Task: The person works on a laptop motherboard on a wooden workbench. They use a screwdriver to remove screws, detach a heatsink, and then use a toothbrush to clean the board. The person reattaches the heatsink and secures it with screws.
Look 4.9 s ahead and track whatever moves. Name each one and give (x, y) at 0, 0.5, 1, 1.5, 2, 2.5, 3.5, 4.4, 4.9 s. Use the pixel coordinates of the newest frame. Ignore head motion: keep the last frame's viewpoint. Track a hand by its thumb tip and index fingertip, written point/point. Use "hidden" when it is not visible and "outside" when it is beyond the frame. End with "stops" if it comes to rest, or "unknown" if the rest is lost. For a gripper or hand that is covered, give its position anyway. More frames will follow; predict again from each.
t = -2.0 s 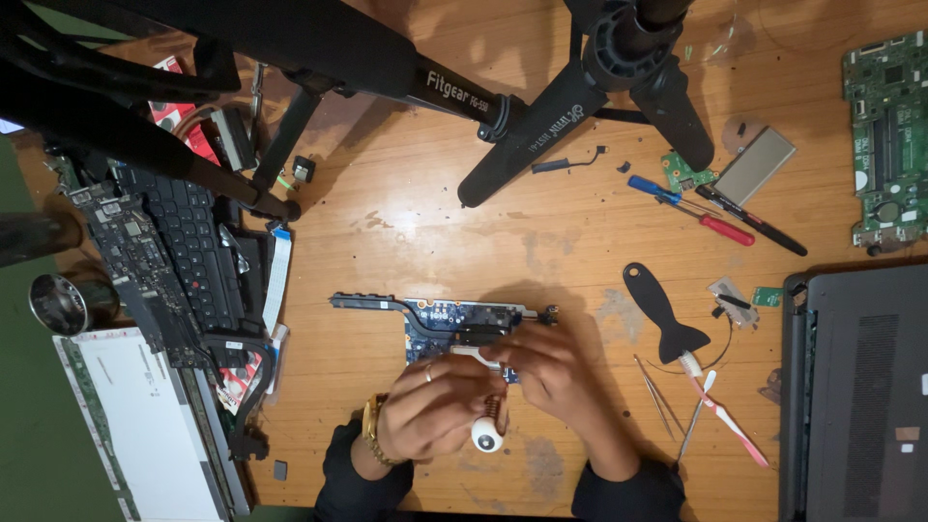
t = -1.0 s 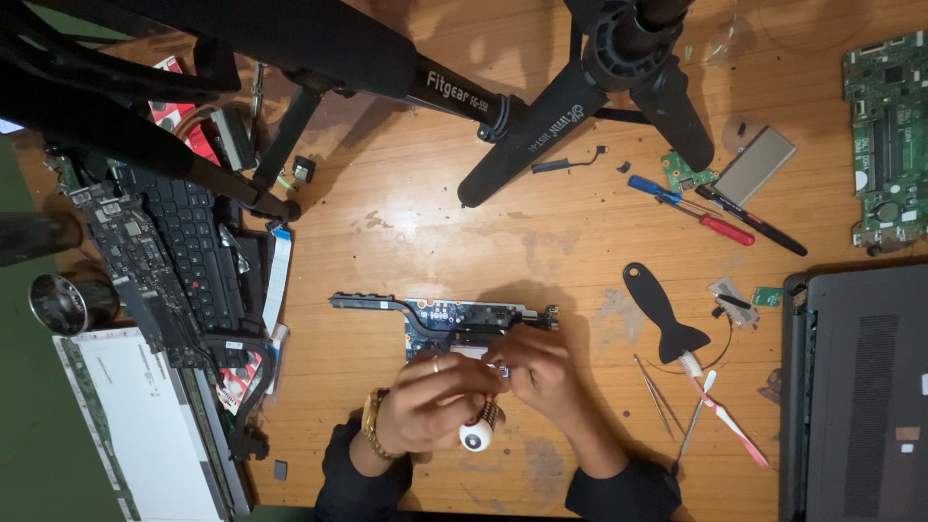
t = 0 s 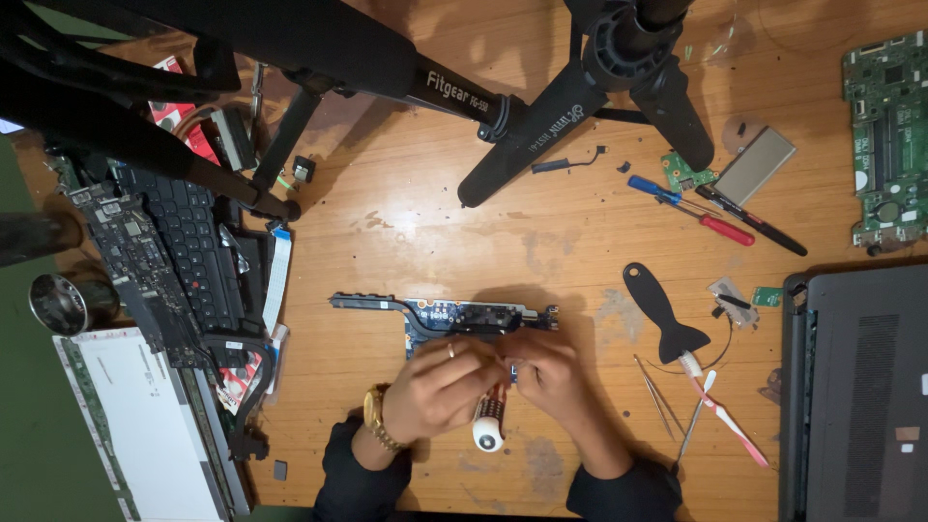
red and white screwdriver: (493, 402) (498, 409) (505, 407) (503, 401) (530, 397) (635, 365) (596, 254) (764, 335) (765, 336)
left hand: (492, 377)/(499, 372) (497, 383)/(500, 379) (492, 379)/(497, 376) (488, 367)/(496, 370) (494, 381)/(489, 339) (474, 401)/(473, 325) (477, 379)/(463, 308) (474, 362)/(463, 307) (474, 361)/(463, 307)
right hand: (514, 344)/(501, 350) (513, 355)/(508, 358) (510, 355)/(513, 359) (515, 349)/(515, 354) (524, 345)/(517, 348) (569, 334)/(567, 332) (603, 321)/(606, 311) (736, 421)/(756, 405) (654, 418)/(671, 412)

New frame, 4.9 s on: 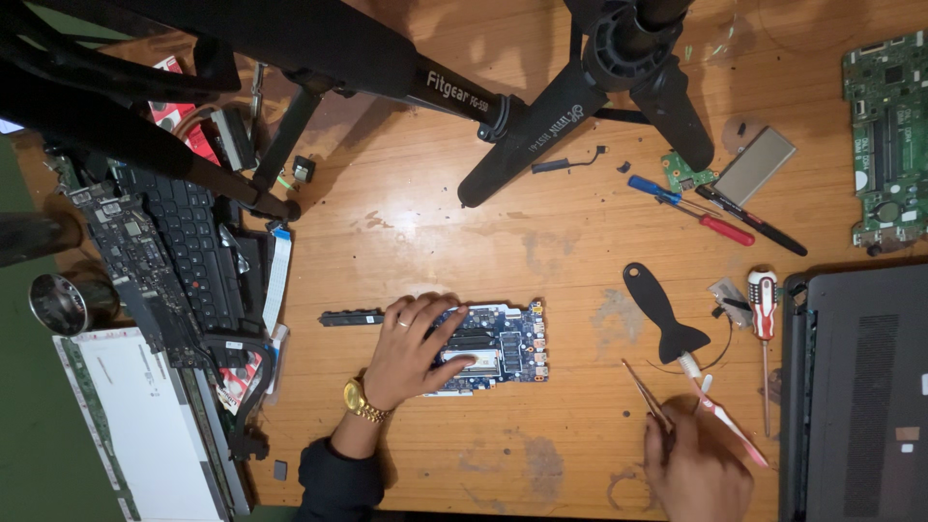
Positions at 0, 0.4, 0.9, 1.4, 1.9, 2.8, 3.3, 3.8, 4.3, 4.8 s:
metal tweezers: (648, 396) (675, 476) (636, 388) (607, 335) (571, 315) (573, 316) stops
left hand: (474, 362)/(463, 308) (470, 359)/(466, 314) (472, 357)/(467, 315) (509, 388)/(499, 333) (509, 388)/(500, 336) (509, 387)/(500, 334) stops
right hand: (655, 419)/(672, 414) (655, 504)/(665, 470) (615, 403)/(597, 385) (566, 333)/(572, 319) (537, 313)/(538, 312) (535, 314)/(540, 318) stops

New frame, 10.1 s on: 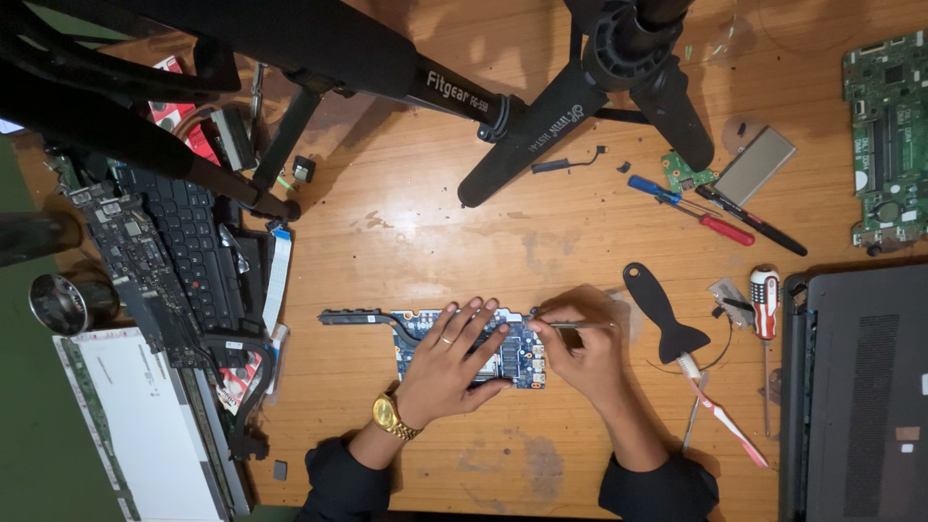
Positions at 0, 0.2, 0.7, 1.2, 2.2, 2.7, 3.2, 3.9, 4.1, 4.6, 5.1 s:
metal tweezers: (573, 323) (573, 323) (572, 322) (573, 322) (573, 322) (573, 322) (572, 324) (573, 324) (579, 325) (595, 370) (520, 451)
right hand: (534, 321)/(540, 319) (534, 319)/(540, 319) (533, 317)/(540, 317) (533, 318)/(541, 318) (535, 318)/(540, 317) (535, 317)/(540, 316) (533, 320)/(540, 318) (535, 319)/(543, 320) (538, 321)/(544, 319) (561, 362)/(565, 351) (494, 440)/(499, 427)

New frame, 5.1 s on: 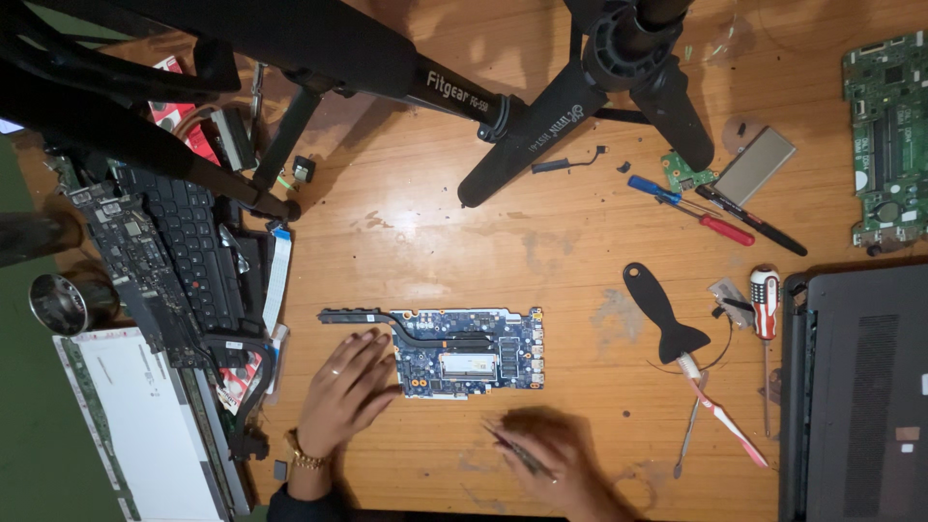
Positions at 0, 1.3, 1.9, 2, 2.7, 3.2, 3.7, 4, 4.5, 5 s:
metal tweezers: (519, 451) (492, 432) (493, 428) (495, 428) (499, 428) stops
left hand: (401, 398)/(390, 355) (422, 403)/(397, 347) (421, 404)/(397, 349) (424, 406)/(398, 349) (438, 390)/(400, 352) (444, 398)/(415, 357) (443, 402)/(442, 394) (445, 400)/(441, 393) (445, 395)/(431, 371) (443, 392)/(425, 367)
right hand: (493, 440)/(498, 427) (462, 418)/(475, 417) (466, 412)/(475, 415) (466, 411)/(474, 416) (473, 418)/(484, 417) stops

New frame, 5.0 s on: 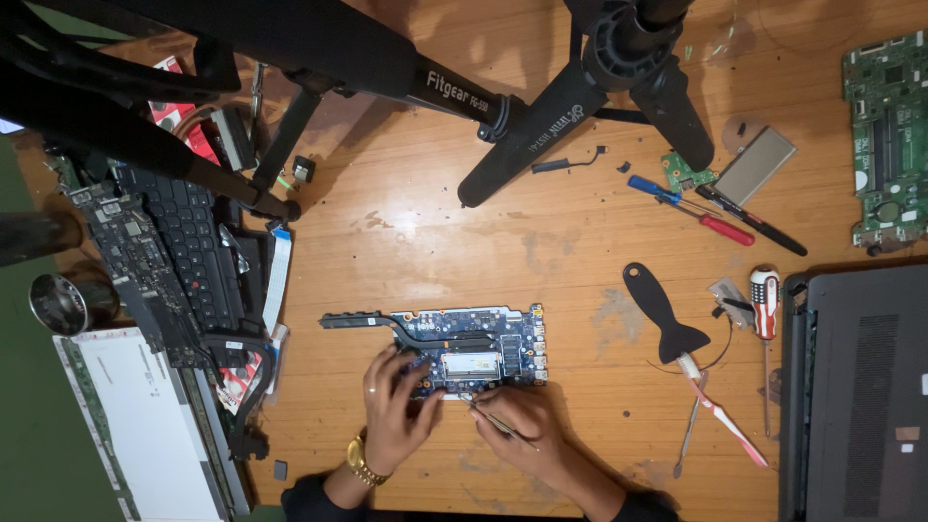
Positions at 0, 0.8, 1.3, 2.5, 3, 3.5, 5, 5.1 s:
left hand: (443, 392)/(425, 367) (453, 407)/(446, 402) (446, 405)/(439, 405) (446, 409)/(444, 398) (448, 407)/(445, 395) (447, 411)/(446, 398) stops

